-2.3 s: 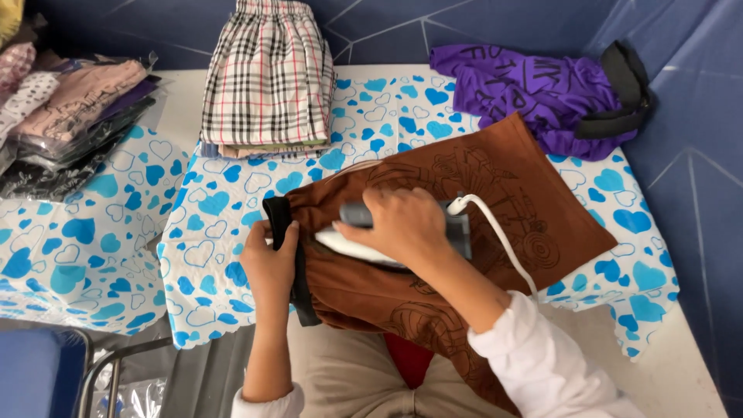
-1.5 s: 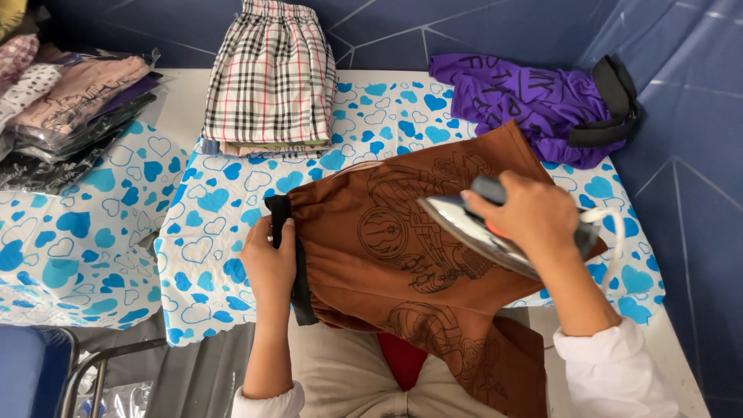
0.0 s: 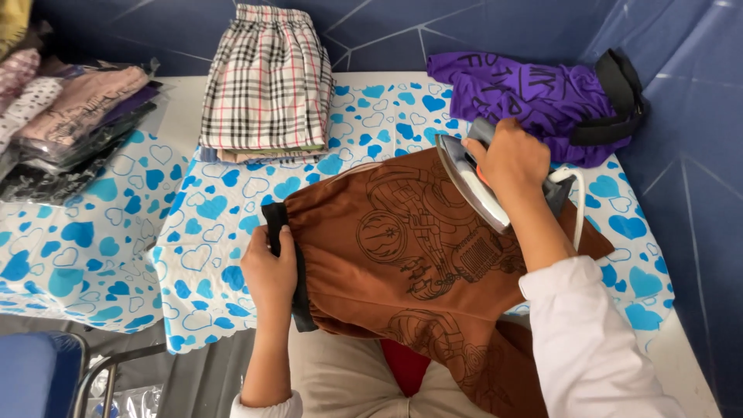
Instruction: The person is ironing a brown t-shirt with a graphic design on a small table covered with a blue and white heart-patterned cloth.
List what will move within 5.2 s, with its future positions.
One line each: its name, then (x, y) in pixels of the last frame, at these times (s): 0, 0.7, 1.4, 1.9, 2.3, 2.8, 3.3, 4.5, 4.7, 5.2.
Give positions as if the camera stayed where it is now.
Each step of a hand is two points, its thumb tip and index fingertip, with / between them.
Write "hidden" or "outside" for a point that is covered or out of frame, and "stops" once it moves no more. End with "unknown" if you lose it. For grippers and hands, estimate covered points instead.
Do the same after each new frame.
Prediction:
grey and white steam iron: (497, 182) (501, 179) (513, 197) (511, 185) (526, 187) (530, 207) (539, 264) (479, 230) (467, 223) (402, 236)
left hand: (284, 231)/(278, 235) (329, 201)/(320, 190) (318, 180)/(314, 181) stops
right hand: (465, 142)/(504, 141) (467, 145)/(506, 145) (485, 165)/(527, 168) (487, 150)/(526, 154) (501, 148)/(541, 151) (502, 173)/(545, 175) (508, 265)/(542, 244) (441, 220)/(474, 201) (427, 206)/(461, 191) (355, 229)/(385, 207)

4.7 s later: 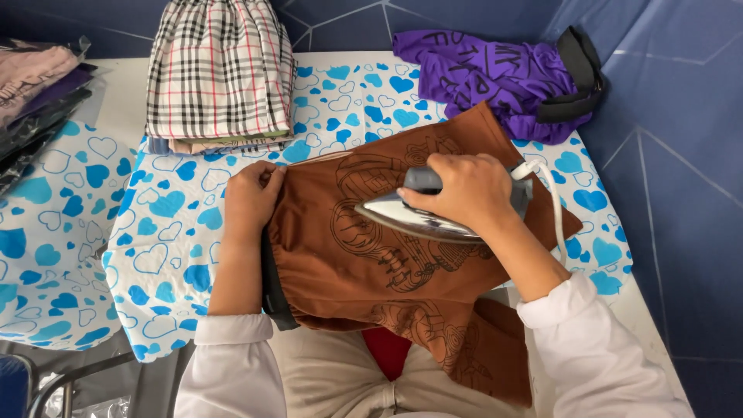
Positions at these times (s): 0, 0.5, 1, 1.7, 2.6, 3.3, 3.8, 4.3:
grey and white steam iron: (443, 209) (379, 226) (418, 225) (481, 165) (485, 153) (499, 157) (515, 194) (503, 153)
right hand: (403, 193)/(436, 177) (330, 221)/(359, 197) (376, 220)/(408, 198) (444, 134)/(492, 137) (460, 120)/(497, 118) (474, 121)/(512, 123) (488, 158)/(535, 159) (479, 119)/(517, 119)

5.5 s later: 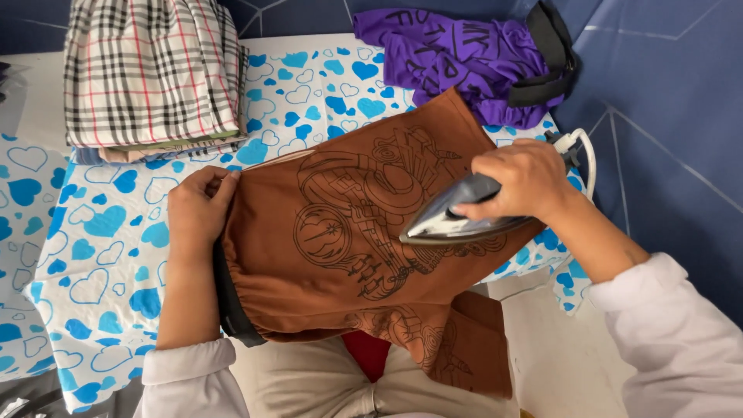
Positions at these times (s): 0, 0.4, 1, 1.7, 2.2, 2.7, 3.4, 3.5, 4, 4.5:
grey and white steam iron: (482, 209) (466, 162) (457, 144) (440, 145) (374, 160) (336, 171) (488, 152) (482, 146) (464, 119) (455, 160)
left hand: (237, 175)/(233, 178) (238, 177)/(233, 178) (235, 175)/(233, 179) (238, 173)/(233, 181) (231, 168)/(230, 176) (246, 175)/(235, 180) (267, 178)/(259, 158) (318, 160)/(316, 142) (362, 138)/(346, 134) (353, 140)/(346, 135)
right hand: (453, 208)/(489, 179) (432, 144)/(469, 129) (418, 112)/(459, 110) (402, 127)/(444, 116) (335, 149)/(373, 134) (287, 167)/(317, 146) (459, 112)/(502, 117) (451, 109)/(498, 110) (432, 85)/(475, 84) (439, 153)/(463, 127)

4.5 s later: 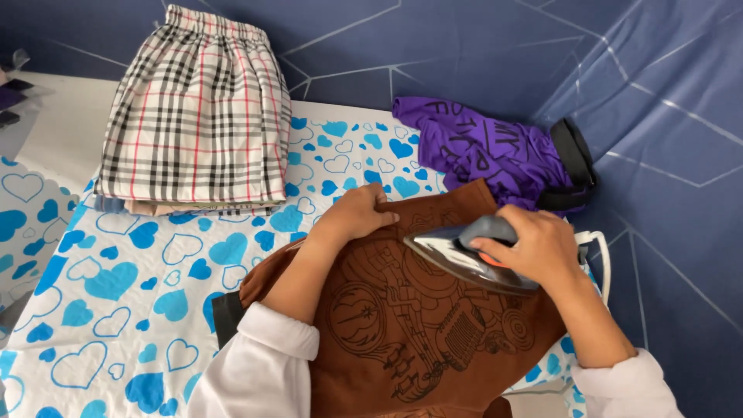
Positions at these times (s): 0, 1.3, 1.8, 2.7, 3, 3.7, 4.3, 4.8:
grey and white steam iron: (490, 253) (519, 276) (514, 314) (483, 235) (474, 233) (450, 235) (451, 234) (481, 223)
left hand: (392, 219)/(382, 211) (374, 217)/(352, 212) (376, 218)/(353, 216) (377, 215)/(355, 213) (374, 212)/(354, 213) (358, 202)/(344, 205) (357, 205)/(344, 205) (365, 201)/(346, 207)
right hand: (474, 244)/(500, 223) (498, 271)/(531, 256) (489, 311)/(525, 289) (457, 203)/(495, 208) (443, 206)/(480, 206) (418, 217)/(453, 207) (419, 220)/(452, 207) (451, 185)/(488, 193)

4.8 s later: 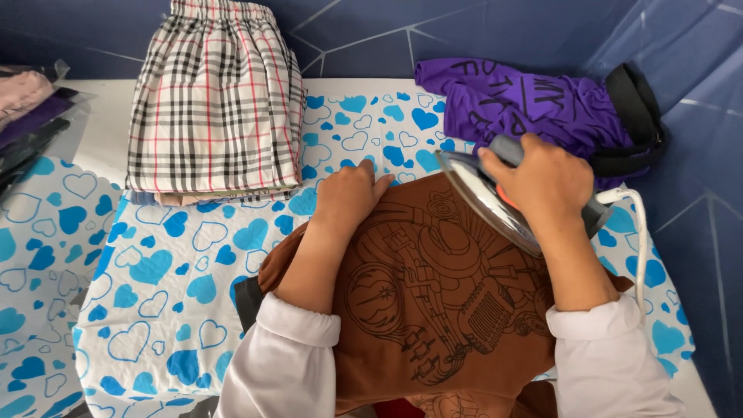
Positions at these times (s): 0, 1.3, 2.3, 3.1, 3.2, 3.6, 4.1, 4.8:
grey and white steam iron: (517, 195) (549, 234) (518, 206) (462, 219) (460, 218) (457, 209) (450, 217) (344, 261)
left hand: (386, 178)/(367, 185) (401, 189)/(388, 188) (398, 189)/(386, 189) (378, 191)/(366, 193) (379, 191)/(365, 193) (375, 190)/(355, 185) (308, 230)/(302, 237) (299, 227)/(290, 225)
right hand: (480, 155)/(525, 161) (523, 193)/(572, 198) (487, 176)/(532, 178) (432, 203)/(464, 188) (429, 200)/(464, 185) (421, 192)/(455, 180) (420, 203)/(451, 186) (294, 276)/(319, 237)

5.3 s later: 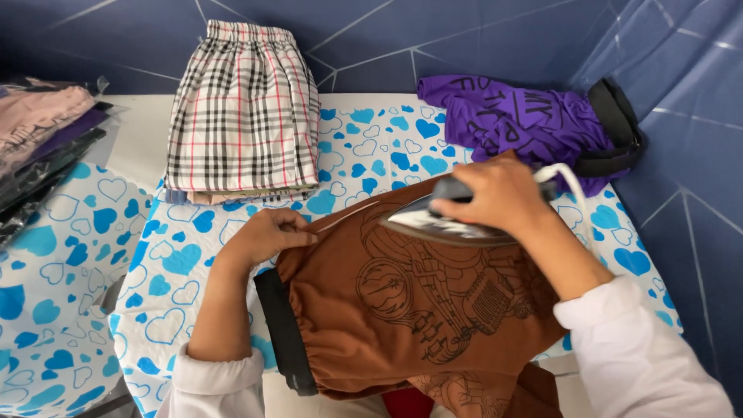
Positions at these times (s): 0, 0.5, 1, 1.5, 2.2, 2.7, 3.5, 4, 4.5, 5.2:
grey and white steam iron: (464, 215) (526, 252) (425, 292) (444, 296) (556, 275) (458, 302) (389, 283) (455, 307) (563, 272) (531, 196)
left hand: (319, 241)/(309, 235) (295, 283)/(276, 251) (281, 269)/(255, 250) (285, 268)/(274, 263) (286, 267)/(274, 265) (277, 262)/(269, 266) (284, 267)/(269, 261) stops
right hand: (433, 206)/(461, 184) (498, 244)/(531, 230) (382, 293)/(406, 271) (400, 288)/(428, 261) (523, 259)/(569, 256) (417, 301)/(446, 275) (328, 276)/(365, 248) (413, 306)/(444, 277) (525, 227)/(573, 235) (499, 158)/(538, 160)

